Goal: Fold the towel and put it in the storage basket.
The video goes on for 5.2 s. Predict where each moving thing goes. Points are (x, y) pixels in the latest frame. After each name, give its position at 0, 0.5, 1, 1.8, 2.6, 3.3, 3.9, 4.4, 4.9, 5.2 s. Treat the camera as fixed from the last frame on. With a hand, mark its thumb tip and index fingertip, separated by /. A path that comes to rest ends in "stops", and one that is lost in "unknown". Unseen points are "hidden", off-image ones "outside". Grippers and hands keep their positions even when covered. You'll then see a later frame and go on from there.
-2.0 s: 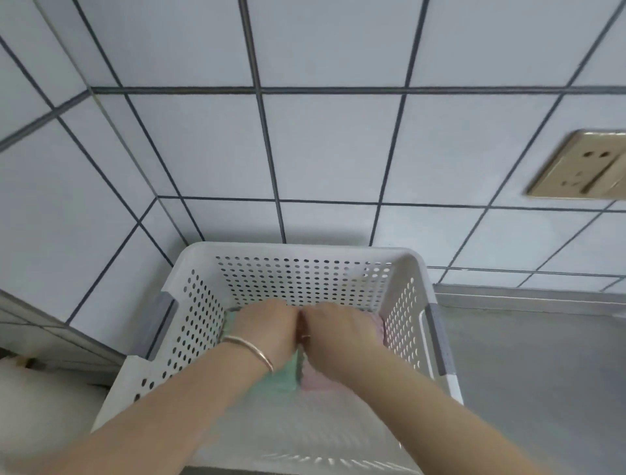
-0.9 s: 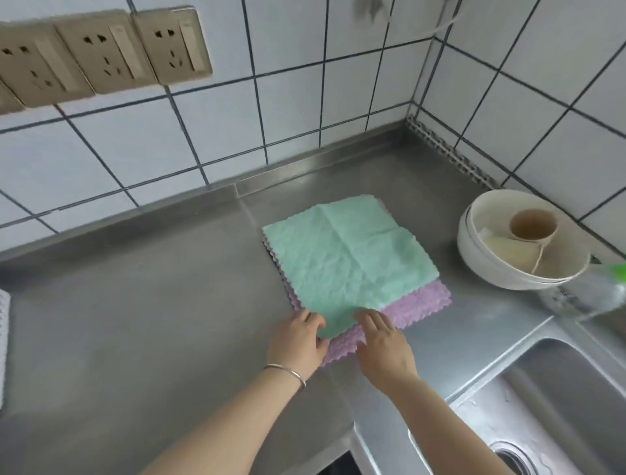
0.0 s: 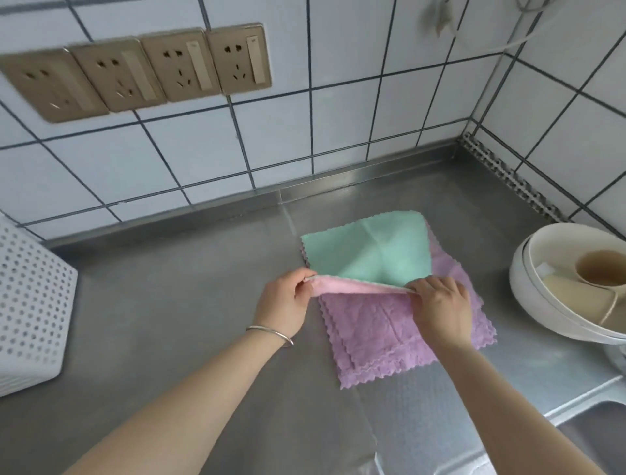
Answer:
green and pink two-sided towel: (370, 257) (214, 276) (109, 281) (187, 359) (196, 358) (180, 353) (180, 353) (174, 334) (189, 375) (195, 366)
left hand: (310, 279)/(314, 274) (72, 235)/(84, 231) outside (99, 339)/(105, 358) (109, 308)/(116, 314) (141, 436)/(147, 425) (107, 458)/(134, 434) (69, 387)/(86, 383) (88, 401)/(105, 390) (100, 367)/(109, 370)
right hand: (415, 301)/(412, 299) (282, 210)/(282, 211) (196, 258)/(195, 258) (258, 310)/(260, 320) (251, 271)/(252, 278) (219, 407)/(208, 392) (254, 428)/(226, 407) (254, 340)/(258, 337) (247, 339)/(253, 351) (251, 321)/(251, 328)

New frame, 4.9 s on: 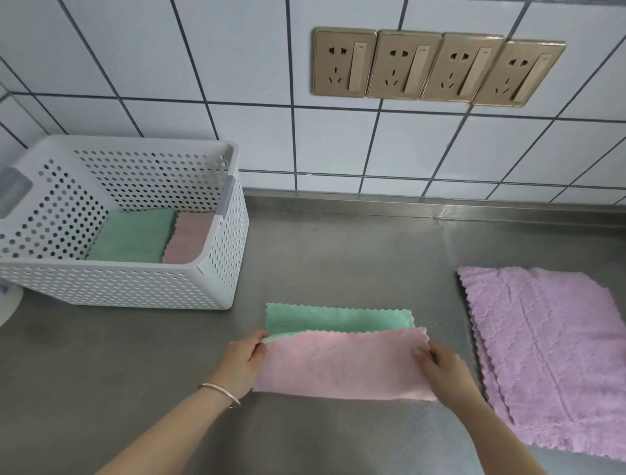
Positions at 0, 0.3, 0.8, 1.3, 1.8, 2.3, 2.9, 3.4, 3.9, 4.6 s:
green and pink two-sided towel: (341, 357) (341, 349) (341, 348) (340, 347) (337, 347) (335, 343) (315, 336) (301, 342) (298, 343) (296, 344)
left hand: (262, 345)/(274, 341) (271, 318)/(272, 322) (269, 317)/(262, 330) (275, 316)/(267, 313) (349, 376)/(343, 336) (362, 332)/(354, 310) (318, 319)/(322, 321) (266, 334)/(273, 324) (259, 334)/(273, 313) (277, 345)/(266, 322)
right hand: (413, 349)/(415, 363) (411, 331)/(408, 338) (411, 331)/(410, 344) (410, 333)/(413, 335) (414, 357)/(421, 356) (403, 361)/(407, 340) (333, 371)/(318, 343) (328, 380)/(311, 341) (325, 381)/(306, 341) (312, 353)/(320, 318)

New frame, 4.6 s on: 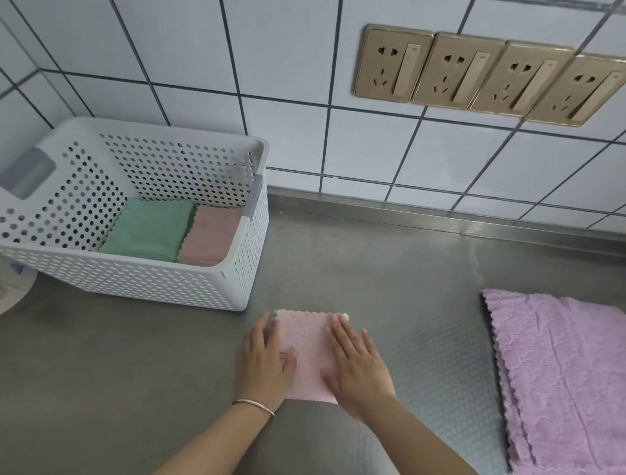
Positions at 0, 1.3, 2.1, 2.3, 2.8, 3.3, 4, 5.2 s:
green and pink two-sided towel: (310, 355) (318, 368) (223, 335) (86, 224) (129, 203) (149, 220) (153, 222) (153, 222)
left hand: (291, 354)/(280, 328) (279, 346)/(276, 354) (143, 301)/(150, 350) (13, 192)/(18, 215) (84, 187)/(100, 176) (122, 206)/(128, 205) (145, 241)/(164, 204) (496, 405)/(498, 394)
right hand: (327, 366)/(336, 330) (348, 361)/(345, 365) (276, 308)/(284, 319) (162, 190)/(163, 219) (174, 205)/(171, 206) (182, 221)/(184, 226) (172, 239)/(179, 207) (501, 442)/(502, 420)

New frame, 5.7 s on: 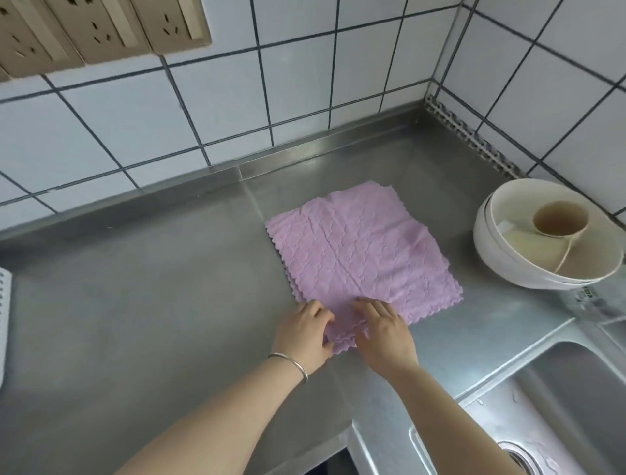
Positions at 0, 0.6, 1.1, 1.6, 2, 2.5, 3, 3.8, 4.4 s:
purple and grey two-sided towel: (362, 260) (352, 240) (197, 251) outside (143, 337) (162, 338) (168, 335) (153, 332) (151, 331)
left hand: (332, 343)/(333, 323) (301, 270)/(304, 271) (8, 200)/(27, 205) outside (32, 441)/(33, 450) (60, 308)/(70, 313) (66, 299)/(78, 308) (130, 446)/(128, 402) (62, 414)/(85, 401)
right hand: (360, 332)/(353, 303) (379, 294)/(380, 283) (282, 189)/(281, 188) (120, 195)/(92, 197) (224, 360)/(217, 364) (223, 260)/(224, 269) (219, 247)/(230, 247) (172, 406)/(168, 346) (261, 359)/(237, 343)

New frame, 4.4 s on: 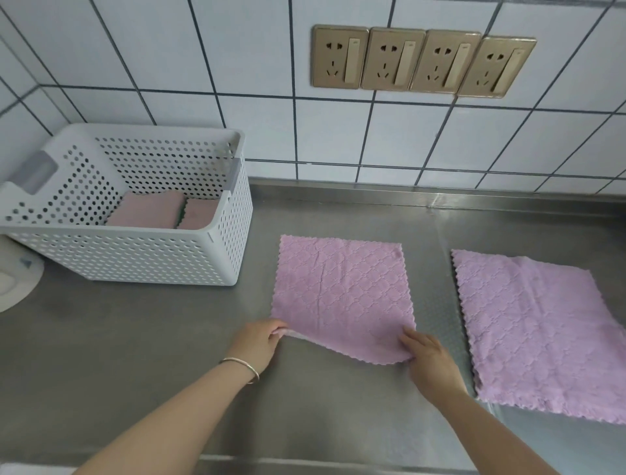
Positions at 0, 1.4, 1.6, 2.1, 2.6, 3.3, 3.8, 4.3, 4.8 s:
purple and grey two-sided towel: (342, 296) (338, 322) (338, 325) (336, 322) (334, 318) (333, 322) (333, 319) (322, 310) (306, 314)
left hand: (278, 324)/(288, 323) (269, 294)/(271, 303) (268, 294)/(273, 294) (267, 292)/(266, 300) (265, 290)/(262, 290) (346, 333)/(344, 303) (349, 342)/(351, 297) (350, 278)/(336, 297) (283, 292)/(283, 299)
right hand: (419, 366)/(399, 341) (399, 297)/(397, 302) (398, 297)/(395, 300) (395, 289)/(394, 296) (396, 291)/(408, 303) (404, 319)/(411, 317) (395, 317)/(396, 318) (351, 315)/(343, 306) (326, 372)/(319, 317)

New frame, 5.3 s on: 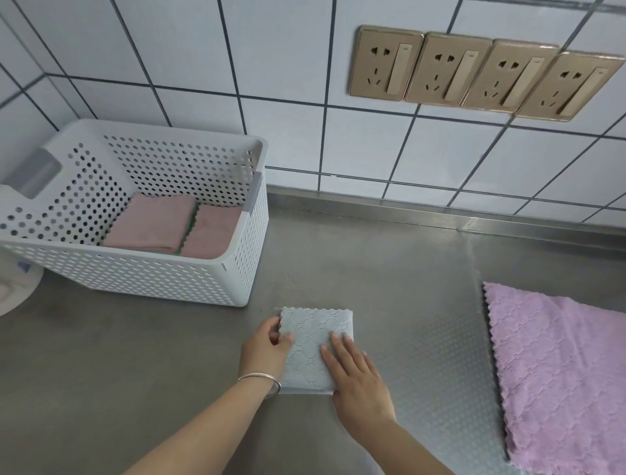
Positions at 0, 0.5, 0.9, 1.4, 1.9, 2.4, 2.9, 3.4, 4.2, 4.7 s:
purple and grey two-sided towel: (313, 350) (307, 353) (313, 350) (313, 350) (321, 354) (256, 229) (155, 164) (203, 213) (197, 223) (197, 223)
left hand: (291, 333)/(288, 321) (280, 336)/(270, 323) (313, 350)/(303, 320) (301, 338)/(292, 320) (294, 353)/(278, 354) (196, 225)/(184, 210) (126, 172)/(136, 155) (179, 220)/(196, 206) (209, 248)/(225, 215) (208, 190)/(231, 180)
right hand: (340, 389)/(324, 349) (335, 401)/(319, 359) (323, 341)/(330, 335) (322, 354)/(330, 323) (344, 350)/(350, 357) (308, 231)/(311, 241) (209, 170)/(207, 182) (243, 216)/(248, 218) (230, 230)/(239, 207) (215, 190)/(221, 185)

